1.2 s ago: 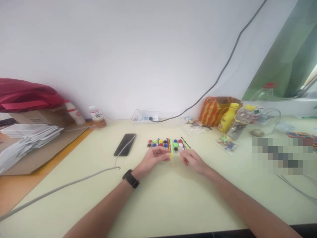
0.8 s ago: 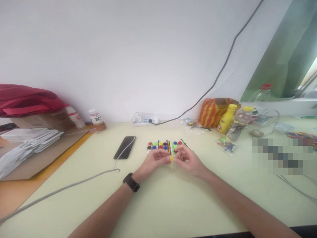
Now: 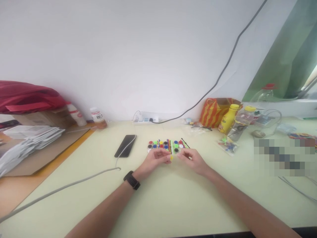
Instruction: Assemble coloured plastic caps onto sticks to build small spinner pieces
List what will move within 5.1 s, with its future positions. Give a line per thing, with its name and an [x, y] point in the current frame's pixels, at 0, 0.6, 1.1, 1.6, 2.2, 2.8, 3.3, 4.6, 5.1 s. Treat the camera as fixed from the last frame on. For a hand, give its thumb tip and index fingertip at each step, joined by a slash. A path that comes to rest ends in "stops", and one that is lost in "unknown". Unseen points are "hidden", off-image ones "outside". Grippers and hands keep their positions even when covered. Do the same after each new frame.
yellow cap-and-stick spinner: [172, 159] [173, 160] [172, 163] [173, 163] [200, 149] hidden hidden hidden hidden
left hand: [171, 158]/[171, 156] [173, 160]/[175, 158] [176, 167]/[176, 161] [175, 160]/[176, 160] [174, 161]/[175, 162] stops
right hand: [178, 155]/[186, 162] [173, 161]/[175, 158] [177, 162]/[175, 160] [177, 161]/[175, 164] [204, 146]/[203, 147] [189, 152]/[185, 149] [189, 148]/[189, 152] [192, 144]/[191, 146] [191, 144]/[193, 150]

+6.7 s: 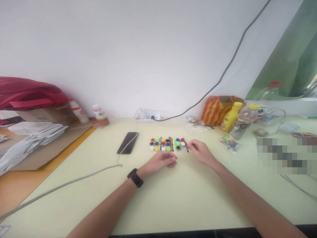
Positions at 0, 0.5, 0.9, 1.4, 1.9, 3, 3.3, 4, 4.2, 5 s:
black plastic stick: [184, 149] [184, 153] [179, 165] [177, 155] [176, 156] [169, 161] [167, 163] [175, 163] stops
black plastic cap: [178, 147] [179, 155] [173, 167] [171, 160] [173, 158] [170, 158] [170, 161] [173, 161] stops
left hand: [178, 159]/[178, 161] [178, 162]/[178, 160] [181, 174]/[178, 170] [179, 167]/[176, 161] [179, 163]/[178, 156] [174, 161]/[175, 160] [172, 164]/[174, 161] [174, 165]/[174, 160] [173, 164]/[172, 159] [173, 164]/[171, 161]
right hand: [188, 145]/[190, 150] [189, 151]/[193, 155] [184, 164]/[185, 168] [185, 162]/[183, 161] [178, 157]/[178, 155] [177, 161]/[178, 164] [176, 161]/[176, 165] [182, 157]/[178, 152] [184, 156]/[177, 148] [175, 165]/[179, 163]

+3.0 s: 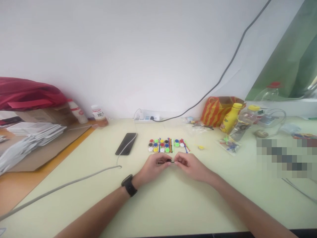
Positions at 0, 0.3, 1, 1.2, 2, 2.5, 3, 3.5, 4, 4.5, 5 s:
black plastic stick: [168, 163] [166, 165] [173, 165] stops
left hand: [173, 164]/[174, 162] [170, 166]/[173, 164] [172, 168]/[172, 162] [172, 167]/[171, 161] [172, 167]/[170, 163] stops
right hand: [176, 163]/[177, 166] [175, 163]/[175, 167] [180, 159]/[176, 154] [183, 159]/[176, 150] [174, 168]/[178, 165] [181, 160]/[177, 163] [176, 166]/[180, 164] [179, 162]/[180, 145] [176, 167]/[183, 169] [175, 168]/[177, 165] [180, 171]/[192, 183]

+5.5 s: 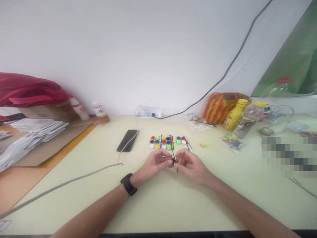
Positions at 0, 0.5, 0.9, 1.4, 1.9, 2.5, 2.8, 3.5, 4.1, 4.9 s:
right hand: [176, 165]/[177, 160] [181, 166]/[179, 148] [178, 164]/[183, 167] [179, 163]/[178, 150] [178, 166]/[184, 172] [176, 165]/[170, 161] [176, 166]/[171, 157] [179, 163]/[179, 143] [180, 162]/[194, 172] [180, 165]/[180, 146]

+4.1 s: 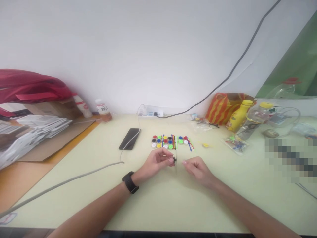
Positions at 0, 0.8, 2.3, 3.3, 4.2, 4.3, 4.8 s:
black plastic stick: [176, 161] [177, 162] [176, 163] [196, 144] [204, 146] [205, 146] hidden
black plastic cap: [175, 160] [175, 161] [175, 161] [197, 146] [206, 149] [206, 149] hidden
left hand: [174, 161]/[172, 158] [175, 161]/[173, 159] [175, 161]/[173, 159] [177, 163]/[176, 161] [177, 164]/[176, 164] stops
right hand: [182, 162]/[197, 172] [182, 165]/[183, 145] [179, 166]/[194, 173] [198, 148]/[196, 147] [207, 149]/[208, 151] [208, 148]/[209, 150] [191, 153]/[189, 150]

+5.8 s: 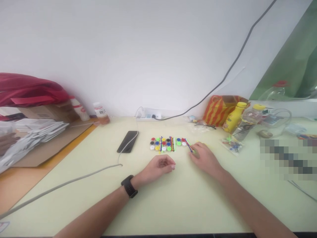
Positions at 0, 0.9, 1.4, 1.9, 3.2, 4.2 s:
right hand: [192, 153]/[190, 151] [191, 153]/[189, 145] [188, 152]/[187, 147] [188, 152]/[187, 145] [191, 148]/[189, 149] [197, 146]/[195, 148]

